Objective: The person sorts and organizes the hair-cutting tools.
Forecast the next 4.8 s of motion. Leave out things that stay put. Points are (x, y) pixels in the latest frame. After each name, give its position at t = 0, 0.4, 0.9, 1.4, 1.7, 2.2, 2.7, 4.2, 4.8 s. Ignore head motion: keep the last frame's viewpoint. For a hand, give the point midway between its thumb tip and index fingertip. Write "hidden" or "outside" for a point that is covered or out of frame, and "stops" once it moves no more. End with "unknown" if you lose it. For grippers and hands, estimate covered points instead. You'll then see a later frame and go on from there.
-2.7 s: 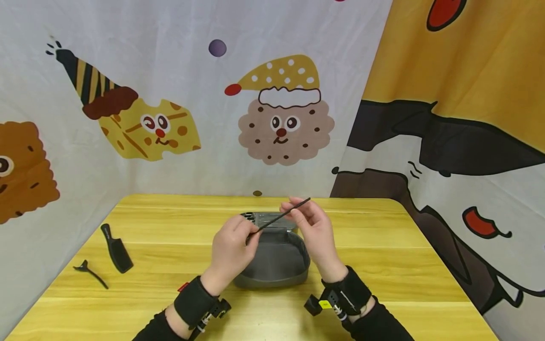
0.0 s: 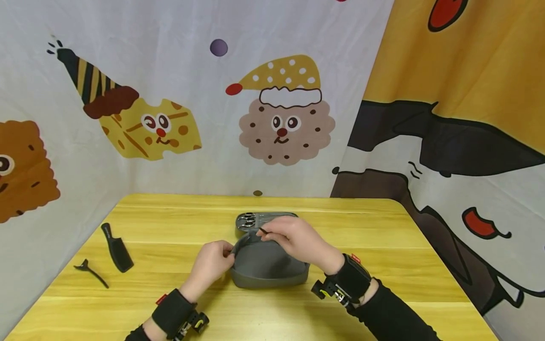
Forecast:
thin black tail comb: (278, 241) (275, 250) (273, 255) (270, 259) (268, 265) (269, 269) stops
right hand: (262, 238) (257, 250) (254, 257) (255, 260) (254, 267) (255, 269) (257, 267) (293, 238) (301, 244)

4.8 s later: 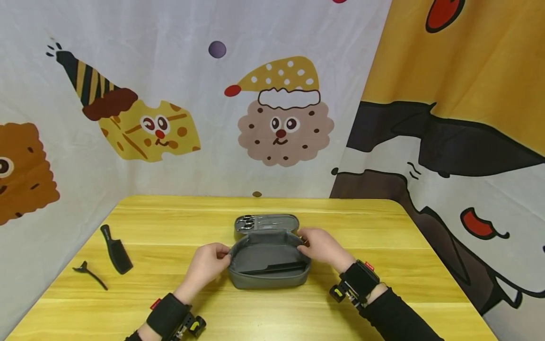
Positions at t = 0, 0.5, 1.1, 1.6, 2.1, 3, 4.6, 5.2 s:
wide black comb with handle: (116, 251) (116, 251) (116, 251) (116, 251) (116, 251) (117, 251) (118, 246) (138, 233)
left hand: (231, 258) (231, 257) (204, 240) (166, 233) (142, 232) (117, 242) (117, 248) (138, 237)

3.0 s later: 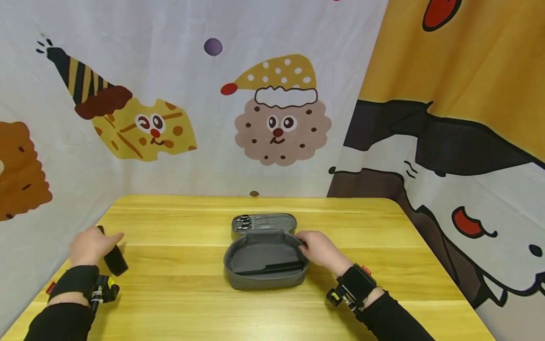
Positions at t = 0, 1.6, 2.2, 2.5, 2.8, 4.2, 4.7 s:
wide black comb with handle: (112, 252) (113, 247) (134, 234) (147, 229) (161, 223) (234, 220) (253, 228)
left hand: (112, 243) (112, 249) (134, 238) (148, 233) (163, 227) (230, 230) (245, 236)
right hand: (299, 246) (298, 246) (297, 245) (296, 245) (295, 242) (269, 213) (264, 214)

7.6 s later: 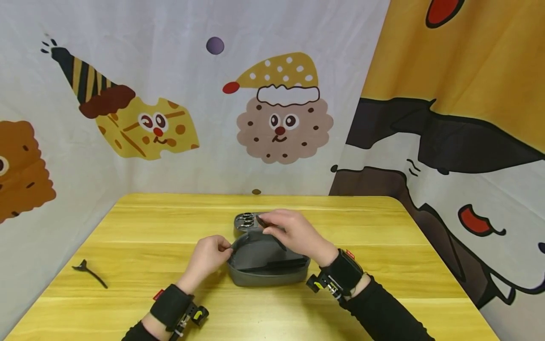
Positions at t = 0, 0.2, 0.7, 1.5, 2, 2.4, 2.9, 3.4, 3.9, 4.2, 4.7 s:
wide black comb with handle: (276, 237) (275, 237) (273, 245) (270, 252) (268, 257) stops
right hand: (261, 228) (259, 231) (253, 239) (249, 251) (248, 255) (248, 260) (250, 265) (249, 264) (249, 260) (248, 257) (258, 249)

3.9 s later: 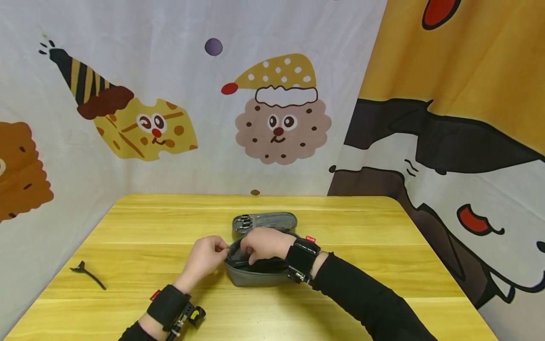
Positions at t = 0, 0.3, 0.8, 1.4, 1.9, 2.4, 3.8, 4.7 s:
left hand: (228, 253) (228, 253) (229, 253) (229, 253) (229, 253) (229, 253) (199, 240) (141, 241)
right hand: (247, 261) (247, 258) (257, 249) (275, 237) (292, 229) (299, 239) (300, 244) (300, 244)

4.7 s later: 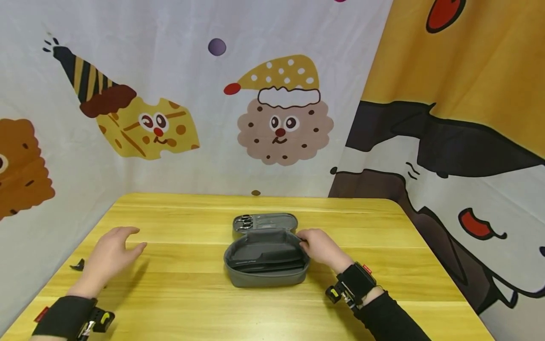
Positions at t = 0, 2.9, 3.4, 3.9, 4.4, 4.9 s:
black hair clip: (86, 270) hidden hidden hidden (146, 245) (189, 238)
right hand: (301, 245) (300, 246) (299, 246) (298, 242) (295, 228) (285, 227)

